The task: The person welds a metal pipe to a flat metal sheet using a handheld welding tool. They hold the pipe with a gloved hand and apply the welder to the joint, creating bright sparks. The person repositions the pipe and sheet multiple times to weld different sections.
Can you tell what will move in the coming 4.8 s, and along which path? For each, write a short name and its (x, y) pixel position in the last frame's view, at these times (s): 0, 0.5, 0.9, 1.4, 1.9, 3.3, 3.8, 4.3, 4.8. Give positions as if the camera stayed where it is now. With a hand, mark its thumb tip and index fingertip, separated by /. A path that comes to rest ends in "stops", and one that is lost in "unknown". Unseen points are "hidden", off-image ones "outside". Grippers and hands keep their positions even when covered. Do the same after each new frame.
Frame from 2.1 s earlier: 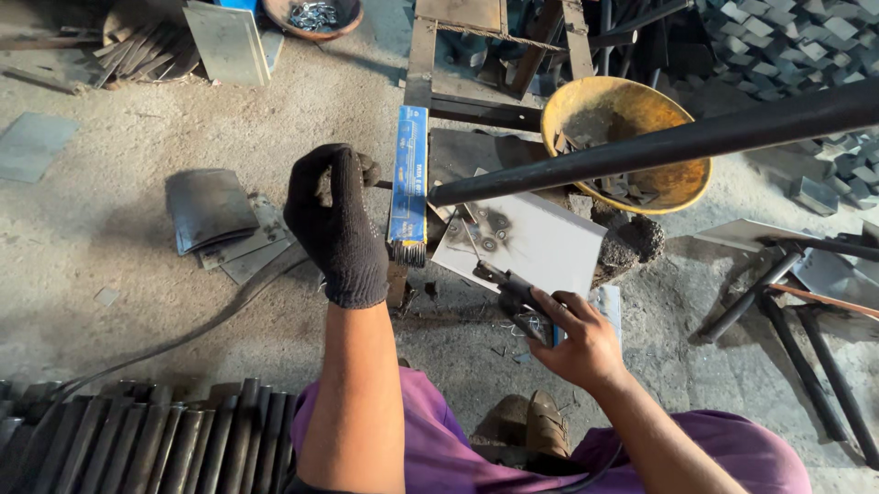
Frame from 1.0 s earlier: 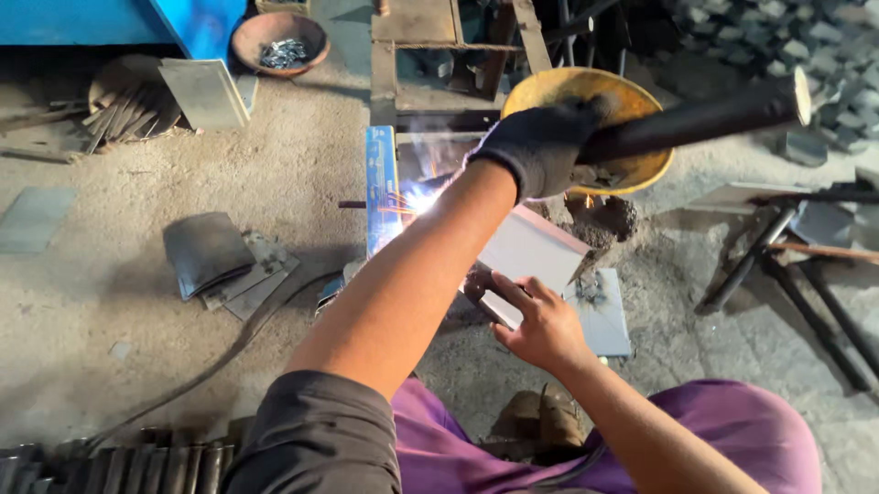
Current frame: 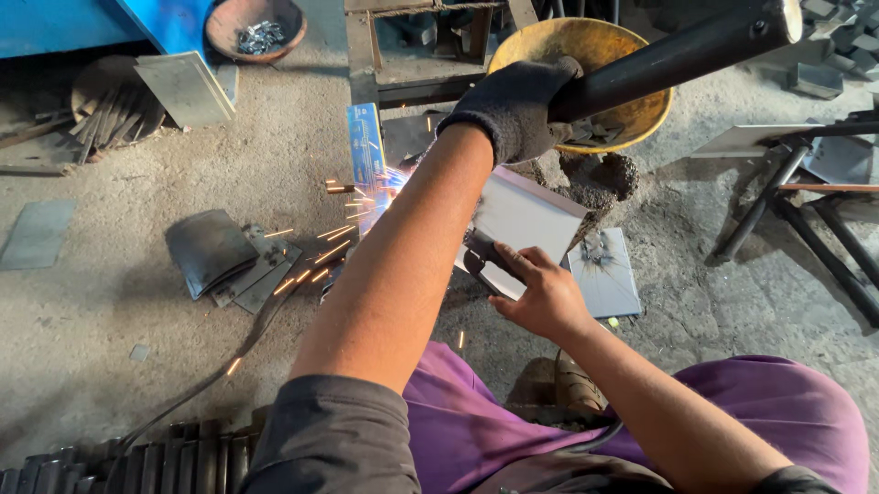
dark steel pipe: (597, 93) (592, 96) (586, 105) stops
welding electrode holder with cable: (494, 258) (494, 259) (497, 262) (496, 263) (495, 268) (494, 267) (493, 265) (495, 265) (518, 258)
left hand: (563, 126)/(576, 86) (562, 132)/(565, 99) (552, 136)/(550, 112) (540, 150)/(539, 119) (540, 147)/(537, 120) (537, 150)/(532, 125) (537, 148)/(534, 123) (535, 146)/(531, 120) (547, 146)/(537, 120)
right hand: (495, 303)/(500, 242) (498, 305)/(499, 244) (501, 309)/(503, 250) (501, 308)/(503, 250) (504, 310)/(497, 258) (505, 311)/(498, 258) (503, 311)/(497, 255) (505, 309)/(497, 255) (521, 304)/(524, 247)

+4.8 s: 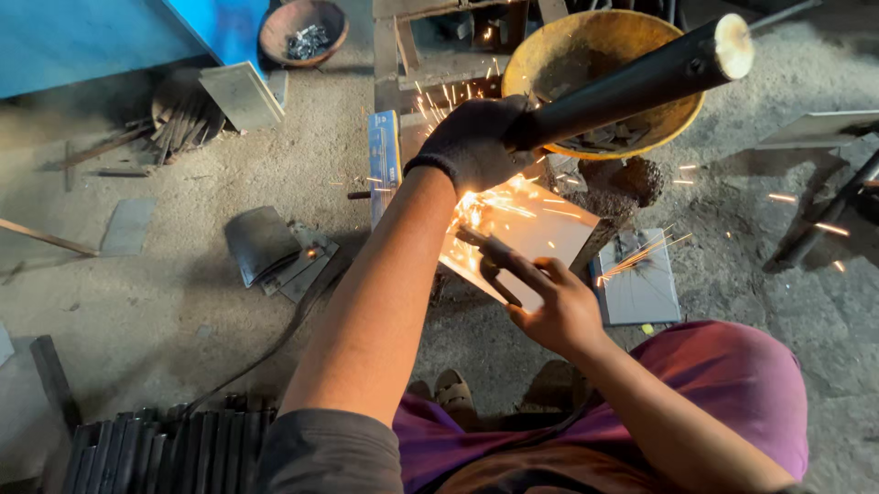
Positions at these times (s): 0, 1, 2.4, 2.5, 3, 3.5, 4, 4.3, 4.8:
dark steel pipe: (566, 117) (446, 79) (324, 283) (325, 285) (320, 287) stops
flat metal sheet with folded edges: (522, 236) (558, 200) (421, 125) (420, 126) (412, 123) stops
welding electrode holder with cable: (508, 263) (739, 249) (527, 253) (527, 252) (520, 252) (519, 252) stops
left hand: (533, 152)/(525, 125) (472, 95)/(459, 88) (335, 284)/(315, 272) stops
right hand: (510, 310)/(512, 254) (774, 267)/(729, 259) (507, 305)/(544, 239) (505, 305)/(542, 239) (499, 304)/(535, 239) (497, 303)/(536, 238) (496, 305)/(536, 241) (497, 305)/(535, 243) (497, 302)/(527, 239)

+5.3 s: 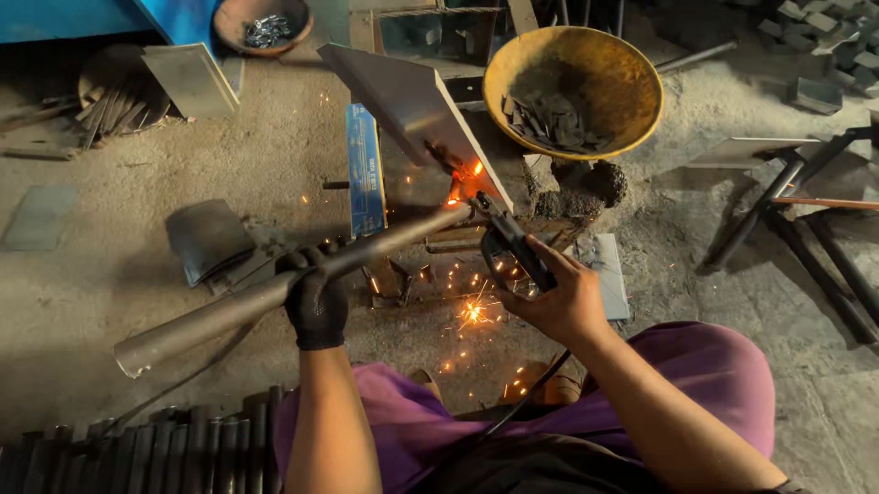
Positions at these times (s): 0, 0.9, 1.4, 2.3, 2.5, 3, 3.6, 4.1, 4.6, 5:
dark steel pipe: (295, 281) (298, 283) (309, 281) (318, 275) (314, 273) (319, 267) (326, 249) (330, 242) (341, 234) (353, 221)
flat metal sheet with folded edges: (408, 113) (443, 104) (471, 110) (484, 110) (478, 110) (477, 103) (470, 100) (466, 102) (462, 97) (451, 102)
welding electrode holder with cable: (516, 246) (534, 246) (525, 239) (526, 247) (526, 246) (526, 250) (530, 262) (523, 272) (521, 271) (514, 277)
left hand: (318, 277)/(297, 263) (345, 263)/(319, 257) (373, 254)/(347, 249) (386, 246)/(360, 236) (381, 237)/(358, 234) (387, 239)/(361, 231) (392, 223)/(370, 217) (394, 210)/(371, 213) (407, 201)/(385, 204) (413, 188)/(397, 198)
right hand: (501, 292)/(532, 234) (519, 296)/(549, 235) (509, 288)/(537, 227) (510, 294)/(537, 238) (510, 294)/(537, 237) (513, 298)/(538, 242) (514, 303)/(538, 249) (512, 315)/(535, 272) (508, 312)/(533, 273) (500, 315)/(526, 278)

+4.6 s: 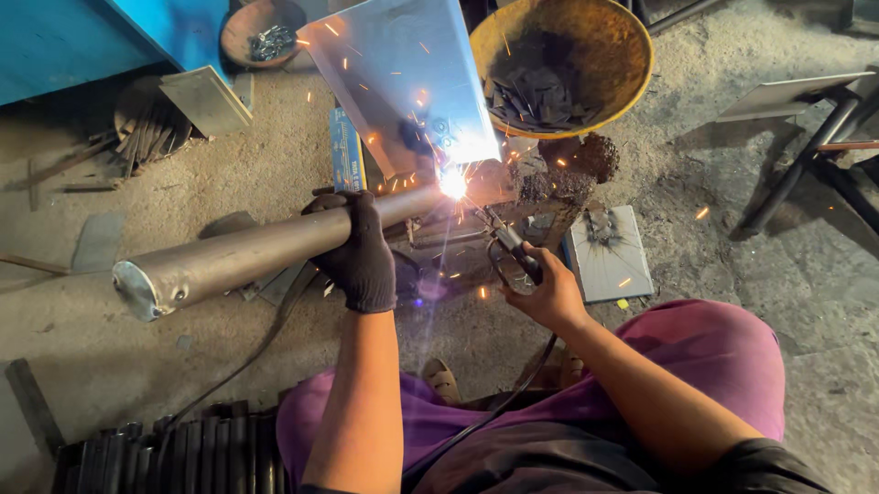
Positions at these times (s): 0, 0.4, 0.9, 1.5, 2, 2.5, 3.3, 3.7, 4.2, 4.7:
dark steel pipe: (302, 237) (313, 223) (310, 206) (310, 198) (315, 194) (320, 194) (312, 196) (312, 200) (433, 152) (576, 60)
flat metal sheet with folded edges: (405, 80) (394, 87) (382, 88) (369, 91) (366, 90) (363, 91) (359, 95) (364, 98) (341, 102) (364, 100)
welding electrode holder with cable: (514, 247) (508, 253) (501, 257) (499, 256) (501, 254) (499, 259) (505, 246) (506, 245) (546, 233) (507, 264)
left hand: (365, 196)/(344, 202) (370, 182)/(356, 194) (374, 170)/(365, 182) (376, 166)/(367, 177) (384, 162)/(372, 175) (385, 162)/(375, 173) (383, 162)/(365, 175) (382, 165)/(366, 180) (480, 155)/(457, 140) (586, 105)/(574, 57)
right hand: (503, 290)/(526, 247) (496, 293)/(521, 253) (495, 296)/(515, 255) (489, 294)/(512, 256) (484, 295)/(510, 255) (483, 298)/(509, 257) (486, 286)/(510, 252) (489, 284)/(516, 248) (530, 263)/(558, 231) (506, 309)/(516, 251)

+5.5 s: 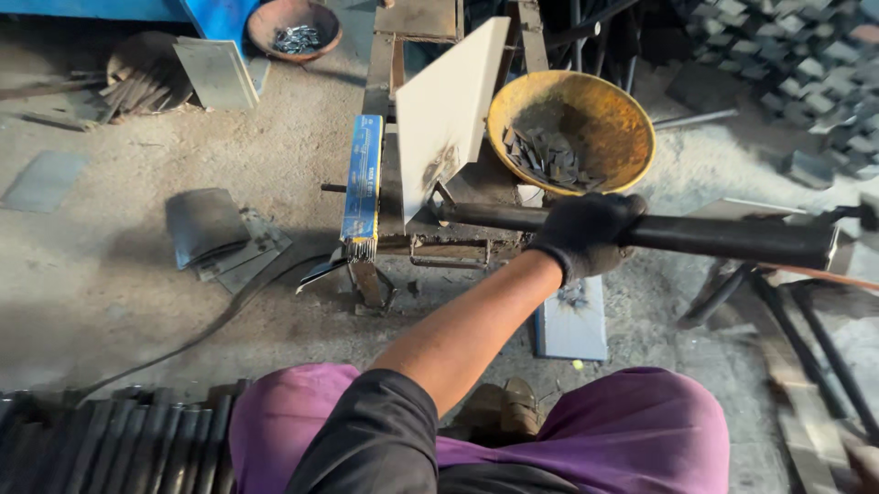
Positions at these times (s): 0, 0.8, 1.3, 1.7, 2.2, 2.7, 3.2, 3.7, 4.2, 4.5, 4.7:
dark steel pipe: (646, 231) hidden hidden hidden hidden hidden hidden hidden hidden (567, 317) (555, 323)
flat metal sheet with folded edges: (444, 117) hidden hidden hidden hidden hidden hidden hidden hidden (493, 127) (483, 120)
welding electrode holder with cable: (817, 432) (473, 269) (481, 258) (479, 256) (479, 254) (480, 253) (479, 254) (481, 254) (478, 284) (852, 283) outside
right hand: (751, 455)/(768, 417) (492, 289)/(469, 268) (499, 278)/(482, 253) (493, 277)/(483, 253) (493, 277)/(485, 251) (493, 279)/(483, 253) (493, 281)/(484, 254) (493, 280)/(487, 255) (499, 311)/(491, 281) (801, 322)/(806, 284) outside/(874, 314)

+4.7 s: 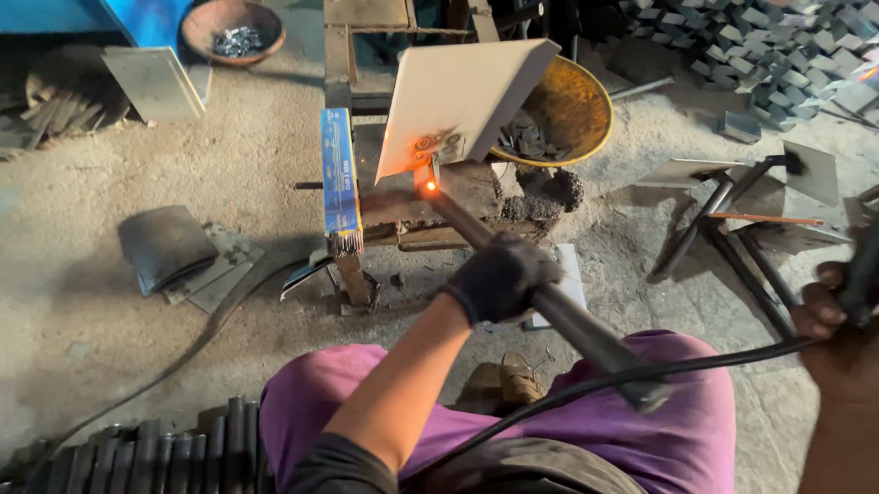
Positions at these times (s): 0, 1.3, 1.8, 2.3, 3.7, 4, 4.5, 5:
dark steel pipe: (543, 295) (496, 326) (519, 351) (512, 351) (495, 344) (490, 344) (484, 344) (470, 346)
flat metal sheet with folded edges: (453, 104) (588, 197) (600, 223) (590, 218) (596, 214) (598, 214) (591, 210) (582, 207)
welding electrode holder with cable: (860, 274) (625, 247) (530, 220) (519, 222) (516, 225) (518, 224) (516, 223) (511, 229)
left hand: (546, 295)/(551, 286) (527, 327)/(519, 316) (530, 349)/(540, 351) (519, 360)/(532, 351) (526, 345)/(525, 338) (512, 333)/(514, 331) (475, 303)/(487, 276) (460, 279)/(467, 274)
right hand: (859, 275)/(813, 249) (633, 285)/(653, 249) (535, 241)/(548, 216) (524, 237)/(534, 211) (520, 242)/(530, 221) (520, 243)/(530, 216) (519, 240)/(530, 216) (513, 245)/(524, 222)

